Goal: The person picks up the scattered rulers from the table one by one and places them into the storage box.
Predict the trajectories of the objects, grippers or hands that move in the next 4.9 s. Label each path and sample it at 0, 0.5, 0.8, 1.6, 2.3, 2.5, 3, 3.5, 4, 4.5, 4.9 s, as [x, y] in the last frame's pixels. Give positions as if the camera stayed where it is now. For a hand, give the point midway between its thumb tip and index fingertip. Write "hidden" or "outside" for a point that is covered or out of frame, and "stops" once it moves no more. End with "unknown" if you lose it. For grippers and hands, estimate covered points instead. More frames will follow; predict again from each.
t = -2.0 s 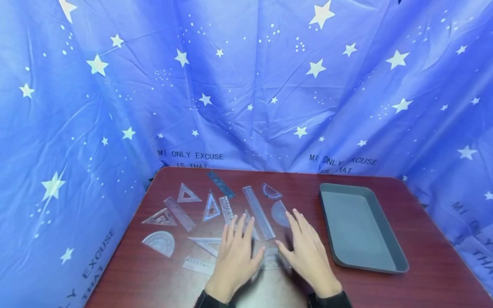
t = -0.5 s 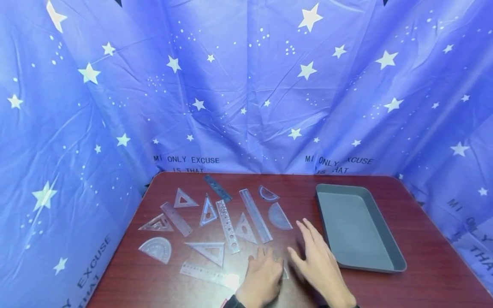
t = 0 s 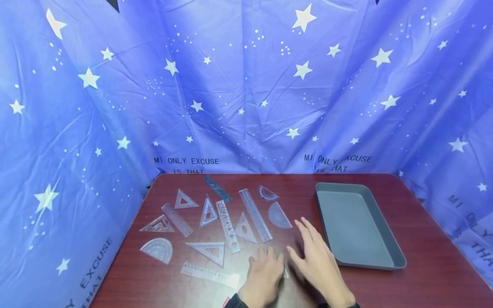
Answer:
clear plastic protractor: [284, 269] [274, 251] [275, 238] [279, 240] [323, 214] [339, 204] [343, 209] [340, 212] [340, 213] stops
plain clear straight ruler: [210, 275] [210, 275] [210, 275] [210, 275] [210, 275] [210, 275] [210, 275] [210, 275] [215, 268] [224, 269] [224, 261]
left hand: [278, 273] [270, 253] [271, 241] [282, 242] [244, 250] [231, 258] [217, 274] [212, 276] [216, 281] [222, 284] [224, 279]
right hand: [297, 235] [293, 232] [287, 231] [286, 237] [334, 203] [343, 196] [349, 206] [349, 208] [347, 207] [339, 197] [318, 197]

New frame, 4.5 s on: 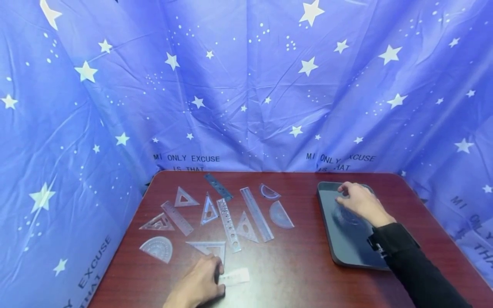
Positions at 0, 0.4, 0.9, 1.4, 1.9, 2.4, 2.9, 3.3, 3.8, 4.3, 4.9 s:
plain clear straight ruler: [230, 277] [229, 268] [230, 266] [241, 252] [267, 237] [272, 233] [285, 226] [316, 200] [336, 194] [331, 209] [331, 212]
left hand: [224, 285] [226, 279] [222, 280] [232, 265] [258, 245] [268, 245] [258, 245] [245, 248] [242, 250] [235, 252] [233, 251]
right hand: [342, 197] [321, 197] [303, 209] [288, 225] [267, 239] [269, 237] [288, 223] [325, 193] [345, 188] [337, 201] [337, 206]

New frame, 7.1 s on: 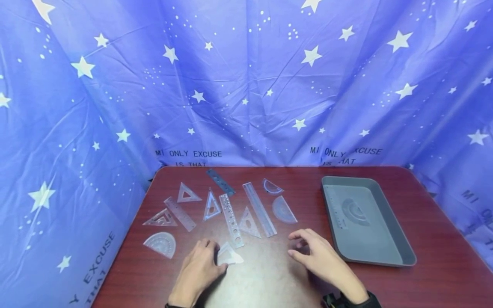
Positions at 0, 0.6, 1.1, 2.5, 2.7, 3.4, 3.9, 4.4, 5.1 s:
large clear set square: [227, 256] [233, 262] [241, 260] [266, 238] [270, 238] [337, 211] [358, 203] [355, 205] [357, 208]
left hand: [225, 261] [236, 260] [236, 262] [274, 238] [276, 235] [249, 234] [242, 236] stops
right hand: [292, 248] [295, 247] [296, 248] [277, 232] [281, 231] [344, 196] [364, 188] [361, 197] [367, 197]

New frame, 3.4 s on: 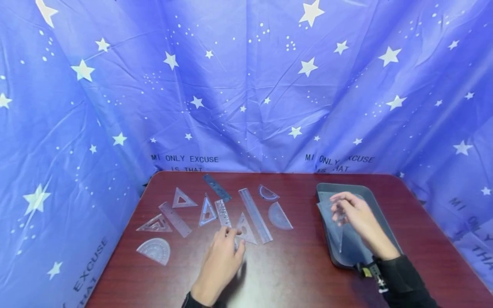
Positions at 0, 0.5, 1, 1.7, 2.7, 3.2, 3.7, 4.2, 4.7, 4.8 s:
large clear set square: [333, 216] [352, 208] [349, 211] [351, 213] [351, 218] stops
clear stencil ruler with holes: [224, 217] [224, 217] [224, 217] [224, 217] [223, 212] [221, 211] [222, 215] [236, 212] [267, 222] [273, 225]
left hand: [246, 239] [238, 241] [238, 241] [236, 242] [228, 224] [226, 226] [226, 231] [238, 223] [267, 234] [272, 237]
right hand: [339, 202] [357, 194] [355, 203] [361, 203] [303, 244] [305, 248] [307, 248] [301, 239] [285, 228] [283, 228]

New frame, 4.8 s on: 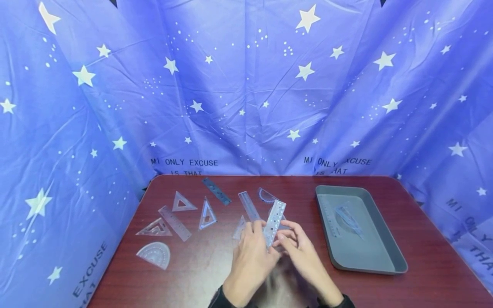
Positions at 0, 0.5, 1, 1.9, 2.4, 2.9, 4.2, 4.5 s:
clear stencil ruler with holes: [273, 226] [279, 228] [283, 227] [322, 221] [342, 208] [342, 218] [340, 226] [343, 228]
left hand: [272, 239] [278, 242] [283, 239] [265, 241] [260, 243] [258, 242] [244, 236] [244, 232]
right hand: [283, 230] [284, 235] [287, 234] [328, 208] [346, 196] [344, 207] [344, 210] [330, 211]

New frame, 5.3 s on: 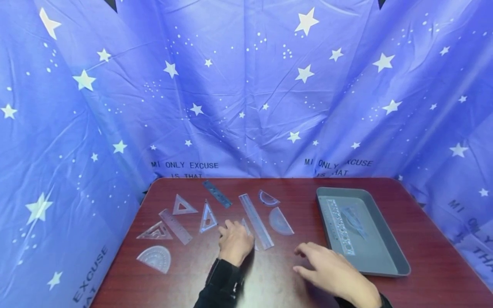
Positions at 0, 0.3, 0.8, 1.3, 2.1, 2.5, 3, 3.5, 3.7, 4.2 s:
small clear set square: [246, 228] [247, 228] [245, 226] [248, 232] [250, 235] [262, 235] [288, 234] [294, 239] [294, 239] [309, 241]
left hand: [246, 233] [250, 232] [243, 233] [248, 237] [249, 241] [260, 236] [288, 237] [292, 244] [292, 244] [279, 239]
right hand: [298, 264] [301, 272] [303, 276] [302, 278] [302, 279] [292, 259] [290, 237] [291, 240] [291, 240] [313, 227]

